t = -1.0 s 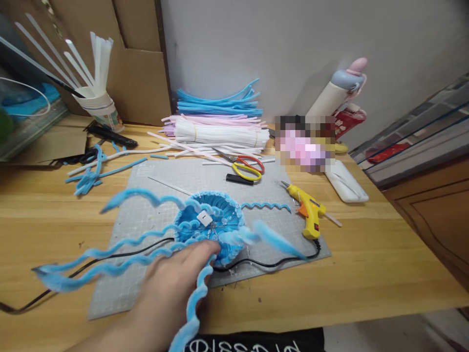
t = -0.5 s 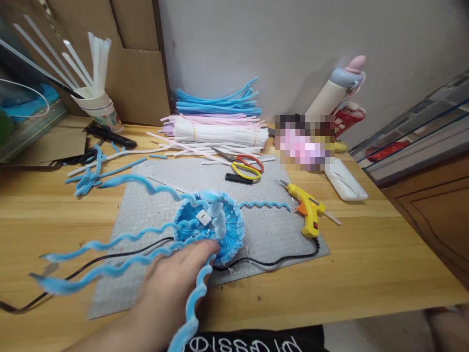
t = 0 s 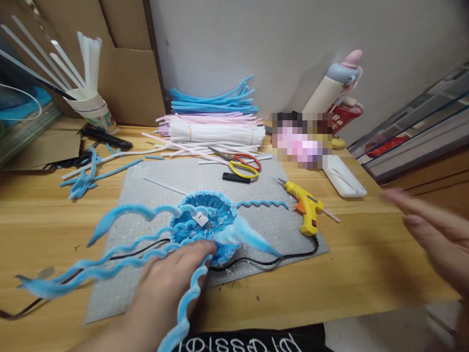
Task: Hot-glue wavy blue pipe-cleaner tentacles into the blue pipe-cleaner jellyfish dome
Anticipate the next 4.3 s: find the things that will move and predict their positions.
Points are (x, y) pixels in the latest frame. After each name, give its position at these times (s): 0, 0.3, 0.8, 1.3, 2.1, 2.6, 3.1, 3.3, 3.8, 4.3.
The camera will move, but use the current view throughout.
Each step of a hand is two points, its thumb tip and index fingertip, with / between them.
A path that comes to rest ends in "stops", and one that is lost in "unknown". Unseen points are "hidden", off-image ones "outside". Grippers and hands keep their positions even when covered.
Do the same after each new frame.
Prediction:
blue pipe-cleaner jellyfish dome with wavy tentacles: (204, 228) (205, 229) (208, 222) (211, 227) (208, 233) (213, 247) (214, 250) (215, 250) (224, 275) (222, 278)
left hand: (194, 268)/(213, 248) (196, 265)/(213, 248) (209, 257)/(208, 238) (149, 257)/(143, 245) (188, 232)/(179, 203) (210, 262)/(181, 234) unknown

